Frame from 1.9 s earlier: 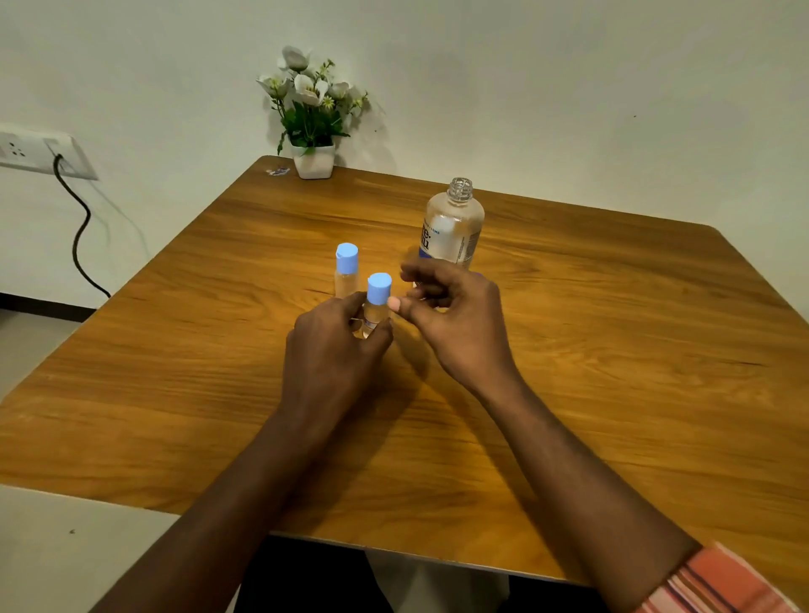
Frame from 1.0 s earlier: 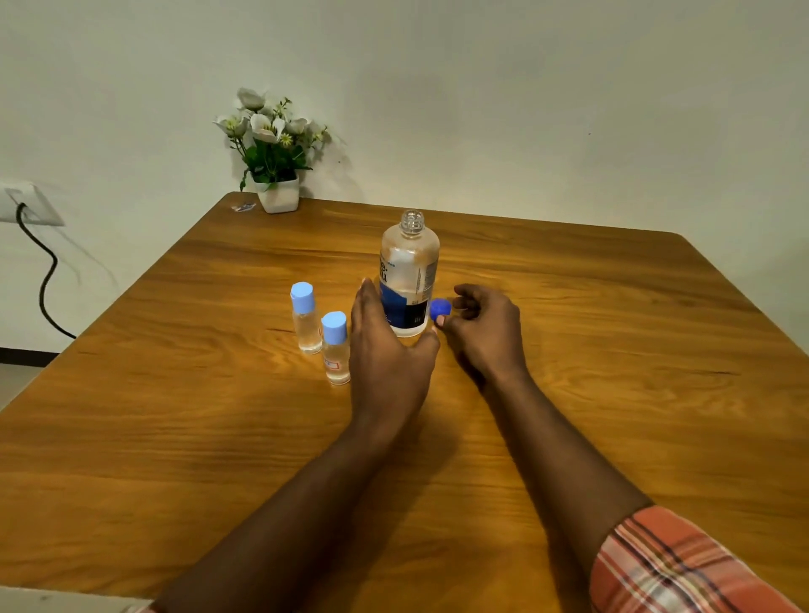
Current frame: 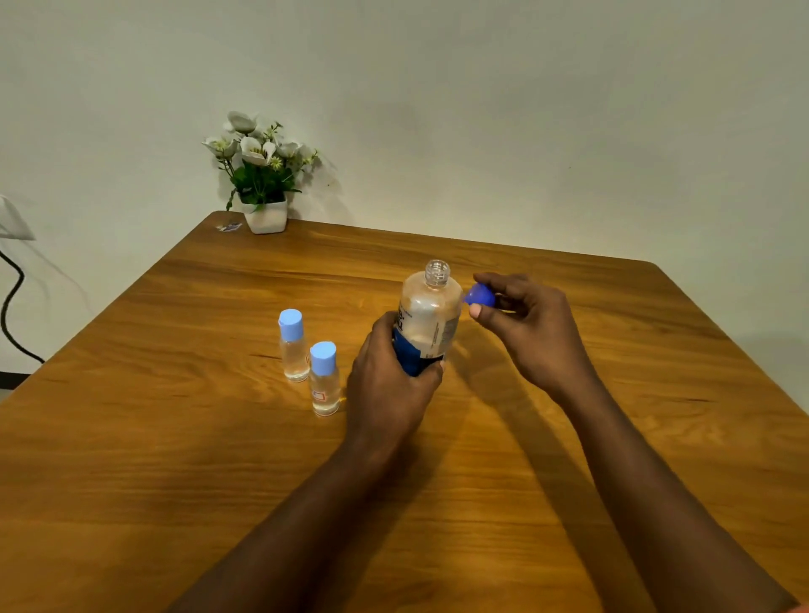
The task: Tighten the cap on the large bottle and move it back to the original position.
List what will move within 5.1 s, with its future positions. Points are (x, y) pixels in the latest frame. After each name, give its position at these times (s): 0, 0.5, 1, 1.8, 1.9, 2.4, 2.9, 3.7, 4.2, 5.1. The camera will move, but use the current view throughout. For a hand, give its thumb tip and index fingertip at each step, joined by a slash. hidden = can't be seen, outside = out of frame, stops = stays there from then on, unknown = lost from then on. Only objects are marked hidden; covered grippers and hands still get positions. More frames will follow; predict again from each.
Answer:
small clear bottle with light blue cap: (325, 379) (325, 379) (325, 379) (325, 379) (325, 379) (325, 379) (325, 379) (325, 379) (325, 379) (503, 442)
dark blue bottle cap: (480, 297) (454, 269) (439, 269) (439, 269) (439, 268) (438, 279) (436, 262) (442, 269) stops
left hand: (445, 362)/(403, 308) (446, 366)/(409, 310) (447, 368)/(409, 311) (445, 366)/(408, 311) (445, 366)/(408, 310) (444, 366)/(408, 312) (445, 366)/(407, 312) (447, 377)/(384, 303) (297, 415)/(292, 372) (474, 465)/(460, 407)
right hand: (471, 307)/(475, 273) (460, 277)/(451, 245) (440, 264)/(423, 244) (450, 272)/(425, 246) (440, 273)/(423, 246) (398, 263)/(449, 250) (423, 275)/(431, 256) (470, 230)/(496, 302) (335, 416)/(359, 363) (481, 450)/(492, 433)

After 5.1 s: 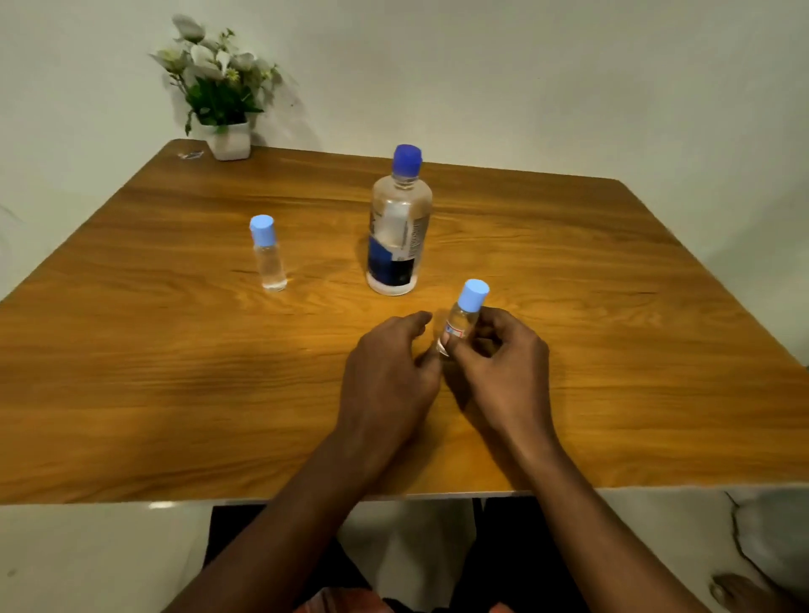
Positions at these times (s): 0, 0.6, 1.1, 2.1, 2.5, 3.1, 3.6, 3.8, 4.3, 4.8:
small clear bottle with light blue cap: (461, 317) (594, 234) (584, 178) (573, 166) stops
small clear bottle with light blue cap: (268, 253) (268, 253) (268, 253) (268, 253) (268, 253) (268, 253) (268, 253) (268, 253) (267, 259) (368, 295)
left hand: (438, 346)/(425, 300) (540, 255)/(535, 228) (543, 200)/(533, 182) (550, 181)/(539, 166) (559, 211)/(545, 194) (451, 315)/(431, 280) (273, 307)/(240, 275) (244, 285)/(214, 258) (250, 281)/(223, 253) (348, 320)/(327, 285)
right hand: (445, 333)/(454, 318) (573, 243)/(585, 233) (569, 186)/(576, 179) (565, 177)/(588, 172) (573, 215)/(601, 205) (519, 310)/(537, 298) (285, 299)/(312, 267) (256, 276)/(291, 237) (257, 274)/(262, 257) (354, 316)/(359, 302)

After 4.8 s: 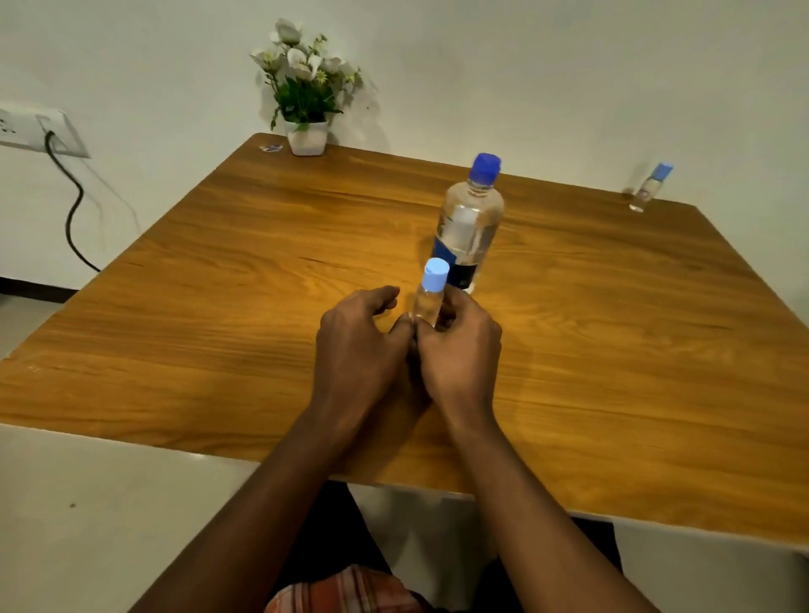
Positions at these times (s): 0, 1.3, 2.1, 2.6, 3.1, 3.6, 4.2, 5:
small clear bottle with light blue cap: (430, 293) (626, 200) (620, 181) stops
large clear bottle with blue label: (465, 231) (465, 231) (465, 231) (465, 231) (465, 231) (465, 231) (448, 225) (375, 144)
dark blue bottle cap: (485, 168) (485, 168) (485, 168) (485, 168) (485, 168) (485, 168) (464, 161) (379, 87)
left hand: (408, 314)/(392, 279) (595, 215)/(586, 198) (603, 192)/(591, 184) (606, 214)/(592, 201) (590, 271)/(585, 256) (483, 287)/(466, 263) (414, 261)/(390, 233) (352, 174)/(336, 156)
right hand: (414, 311)/(420, 299) (612, 209)/(620, 203) (611, 195)/(615, 195) (616, 221)/(629, 211) (592, 282)/(601, 269) (479, 296)/(509, 264) (413, 260)/(458, 221) (352, 170)/(386, 150)

